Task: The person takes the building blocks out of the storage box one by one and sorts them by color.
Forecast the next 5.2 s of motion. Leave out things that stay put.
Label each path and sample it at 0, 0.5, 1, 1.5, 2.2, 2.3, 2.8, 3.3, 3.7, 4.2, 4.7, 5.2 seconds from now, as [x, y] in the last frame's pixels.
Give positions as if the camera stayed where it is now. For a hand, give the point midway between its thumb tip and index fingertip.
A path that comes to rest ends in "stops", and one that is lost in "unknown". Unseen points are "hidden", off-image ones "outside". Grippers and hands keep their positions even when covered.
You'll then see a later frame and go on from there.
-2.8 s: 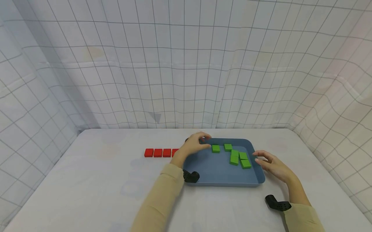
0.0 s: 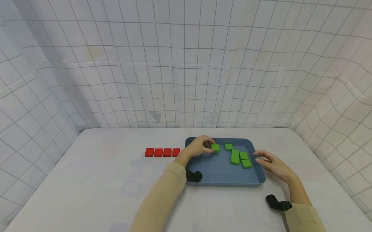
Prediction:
green square block: [215, 148] [210, 145] [203, 148] [192, 154] [175, 165] [175, 167] [174, 175] stops
left hand: [208, 147] [203, 145] [196, 149] [184, 155] [168, 166] [167, 168] [168, 175] [169, 175] unknown

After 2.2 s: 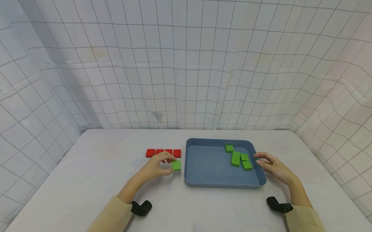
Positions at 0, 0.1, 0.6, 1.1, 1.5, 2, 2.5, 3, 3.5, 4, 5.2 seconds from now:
green square block: [176, 166] [175, 168] [175, 175] stops
left hand: [169, 166] [168, 168] [168, 175] [169, 175] unknown

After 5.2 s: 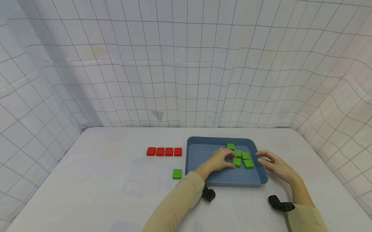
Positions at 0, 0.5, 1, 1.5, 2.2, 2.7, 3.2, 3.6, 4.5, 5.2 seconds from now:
green square block: [237, 162] [236, 163] [239, 160] [235, 160] [217, 163] [200, 164] [186, 165] [176, 166] [167, 172] [167, 174]
left hand: [230, 162] [230, 162] [232, 160] [228, 160] [209, 164] [193, 164] [179, 165] [169, 167] [160, 172] [161, 174]

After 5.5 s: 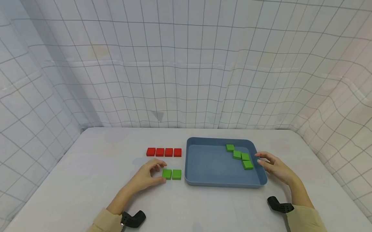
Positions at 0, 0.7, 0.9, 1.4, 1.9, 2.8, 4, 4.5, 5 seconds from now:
green square block: [248, 164] [248, 164] [248, 164] [248, 164] [248, 164] [248, 164] [247, 164] [248, 160] [237, 158]
left hand: [161, 172] [184, 160] [195, 159] [220, 162] [233, 162] [241, 165] [240, 163] [241, 161] [230, 158]

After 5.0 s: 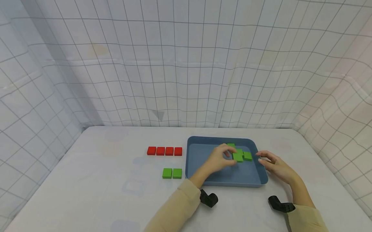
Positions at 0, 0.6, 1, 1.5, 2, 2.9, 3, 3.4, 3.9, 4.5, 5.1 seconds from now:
green square block: [238, 157] [223, 157] [212, 158] [197, 161] [179, 163] [156, 170] stops
left hand: [231, 157] [216, 157] [205, 159] [190, 161] [172, 164] [149, 170] [149, 171] [150, 173] [151, 173] [161, 162] [189, 153]

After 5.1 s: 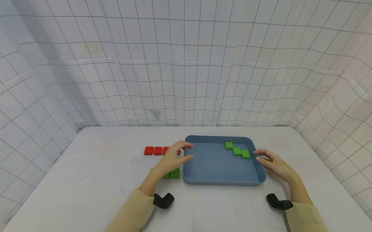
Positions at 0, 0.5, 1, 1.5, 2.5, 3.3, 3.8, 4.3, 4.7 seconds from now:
left hand: [187, 152] [205, 145] [214, 137] [221, 139] [224, 147] [224, 148] [222, 148] [223, 147] [223, 143]

